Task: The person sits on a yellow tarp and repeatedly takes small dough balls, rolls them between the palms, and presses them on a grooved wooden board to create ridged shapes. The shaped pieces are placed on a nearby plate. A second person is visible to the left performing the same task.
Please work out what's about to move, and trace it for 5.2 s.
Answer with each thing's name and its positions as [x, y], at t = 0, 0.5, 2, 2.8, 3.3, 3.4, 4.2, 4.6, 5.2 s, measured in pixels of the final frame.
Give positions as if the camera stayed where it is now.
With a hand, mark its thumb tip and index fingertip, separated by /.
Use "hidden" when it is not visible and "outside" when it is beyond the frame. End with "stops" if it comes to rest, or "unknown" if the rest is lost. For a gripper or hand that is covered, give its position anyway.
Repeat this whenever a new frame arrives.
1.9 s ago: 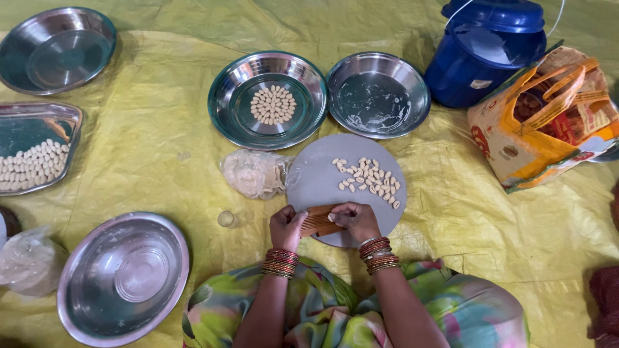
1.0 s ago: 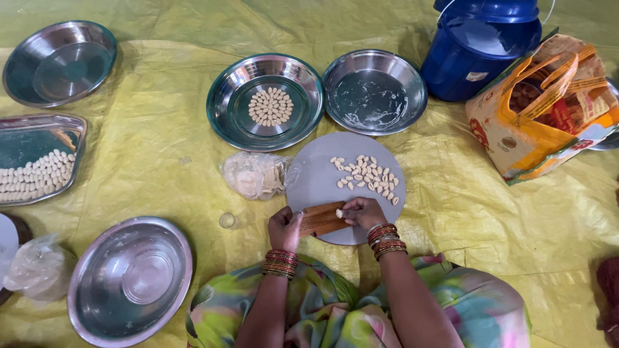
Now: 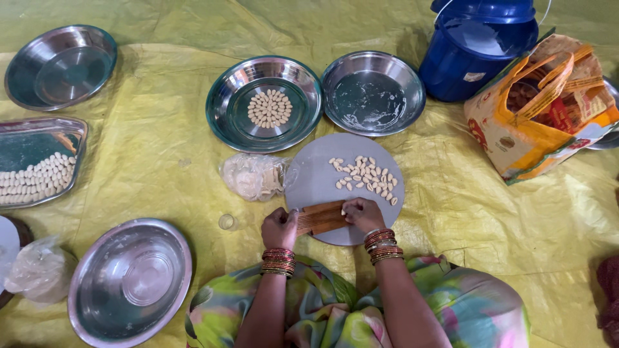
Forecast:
small dough piece: [343, 212] [353, 197] hidden hidden hidden hidden hidden hidden hidden
small dough piece: hidden hidden hidden [349, 195] hidden hidden hidden [346, 208] [329, 219]
left hand: [294, 210]/[288, 224] [287, 214]/[281, 225] [317, 209]/[314, 197] [285, 213]/[282, 207] [285, 216]/[275, 214] [286, 216]/[273, 215] [308, 215]/[298, 229] stops
right hand: [344, 207]/[343, 208] [358, 197]/[357, 193] [325, 212]/[320, 205] [352, 191]/[352, 187] [352, 189]/[353, 187] [354, 189]/[352, 189] [359, 196]/[356, 195] [350, 205]/[345, 204] [328, 220]/[330, 216]

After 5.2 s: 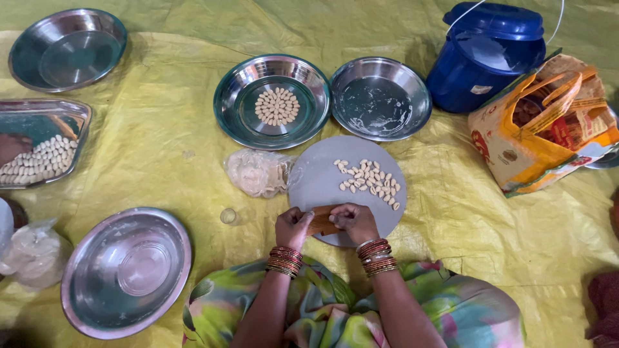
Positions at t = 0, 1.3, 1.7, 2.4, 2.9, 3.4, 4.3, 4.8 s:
small dough piece: [332, 218] [342, 216] [345, 214] hidden hidden hidden hidden hidden
small dough piece: hidden hidden hidden hidden hidden hidden [346, 202] [361, 195]
left hand: [311, 212]/[302, 225] [306, 214]/[297, 228] [304, 213]/[295, 228] [297, 214]/[287, 224] [307, 200]/[303, 199] [312, 206]/[326, 212] [327, 224]/[320, 202] [299, 208]/[304, 213]
right hand: [331, 219]/[333, 215] [345, 216]/[346, 215] [351, 214]/[350, 214] [361, 205]/[360, 203] [326, 225]/[325, 212] [322, 227]/[318, 220] [349, 205]/[349, 197] [363, 195]/[362, 191]

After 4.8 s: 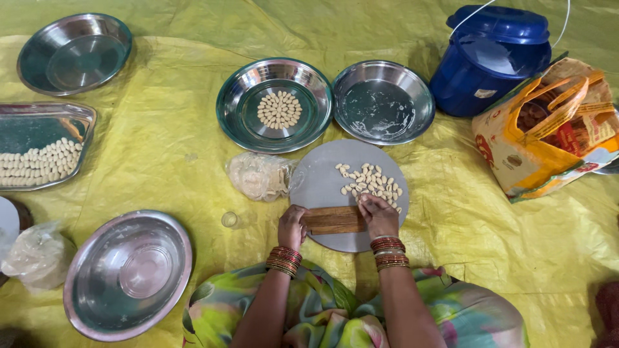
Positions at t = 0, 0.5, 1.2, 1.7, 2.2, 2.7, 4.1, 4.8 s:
small dough piece: [364, 198] [332, 211] [328, 218] [342, 210] [347, 210] [346, 207] [336, 220] [338, 219]
left hand: [301, 211]/[306, 215] [322, 213]/[328, 219] [327, 216]/[327, 224] [323, 220]/[322, 226] [304, 222]/[305, 218] [289, 213]/[284, 212] [316, 213]/[304, 225] [315, 213]/[303, 224]
right hand: [366, 198]/[365, 194] [331, 210]/[332, 209] [332, 222]/[328, 213] [345, 212]/[343, 203] [347, 210]/[348, 205] [346, 207]/[346, 211] [334, 220]/[336, 216] [339, 219]/[342, 216]

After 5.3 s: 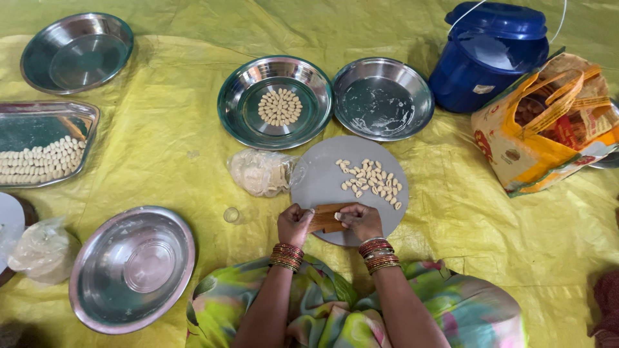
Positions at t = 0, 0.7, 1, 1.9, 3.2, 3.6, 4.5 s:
small dough piece: [339, 216] [342, 215] [344, 214] [340, 212] [368, 196] hidden hidden
left hand: [311, 210]/[300, 222] [310, 209]/[298, 221] [310, 209]/[299, 221] [309, 208]/[300, 224] [300, 213]/[294, 222] [303, 200]/[307, 198] [320, 209]/[326, 205]
right hand: [338, 216]/[341, 215] [345, 215]/[347, 214] [347, 214]/[350, 215] [339, 215]/[350, 215] [373, 199]/[373, 193] [324, 224]/[325, 206] [327, 223]/[322, 215]

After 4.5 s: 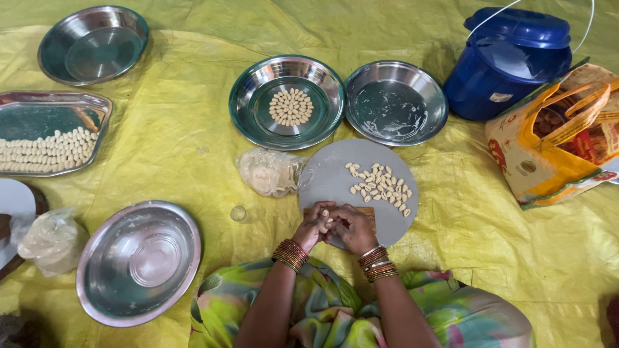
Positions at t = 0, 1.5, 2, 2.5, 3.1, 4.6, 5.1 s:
small dough piece: hidden [353, 206] [361, 200] hidden hidden [343, 216] [343, 217]
lump of dough: [326, 218] [311, 222] [319, 220] hidden hidden hidden hidden
left hand: [327, 210]/[334, 206] [307, 212]/[314, 215] [320, 214]/[316, 200] [314, 225]/[320, 213] [304, 213]/[286, 210] [316, 208]/[313, 218] [318, 208]/[309, 221]
right hand: [334, 225]/[330, 217] [348, 209]/[348, 201] [362, 199]/[357, 202] [360, 203]/[359, 200] [366, 202]/[363, 202] [343, 217]/[343, 214] [343, 217]/[344, 214]

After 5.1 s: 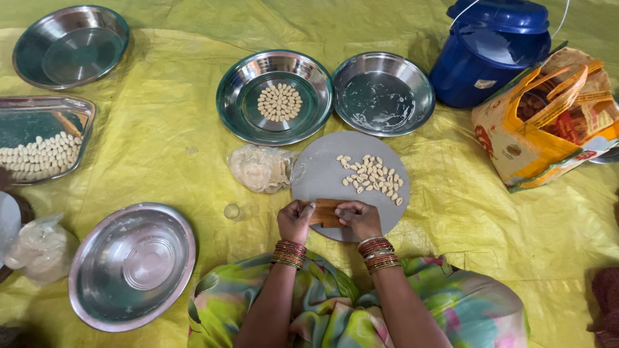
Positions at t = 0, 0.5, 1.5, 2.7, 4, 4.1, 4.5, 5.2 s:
small dough piece: [338, 212] [339, 212] [345, 212] [357, 213] hidden hidden hidden hidden
lump of dough: hidden hidden hidden hidden [307, 222] [310, 223] [312, 224] [322, 221]
left hand: [312, 204]/[304, 217] [310, 205]/[306, 216] [309, 204]/[308, 212] [309, 205]/[306, 213] [301, 195]/[302, 193] [302, 196]/[306, 194] [311, 201]/[317, 196] [322, 208]/[328, 201]
right hand: [338, 212]/[338, 208] [340, 212]/[342, 210] [349, 213]/[348, 209] [368, 215]/[359, 210] [322, 228]/[320, 206] [316, 234]/[314, 211] [316, 231]/[317, 213] [330, 217]/[327, 210]

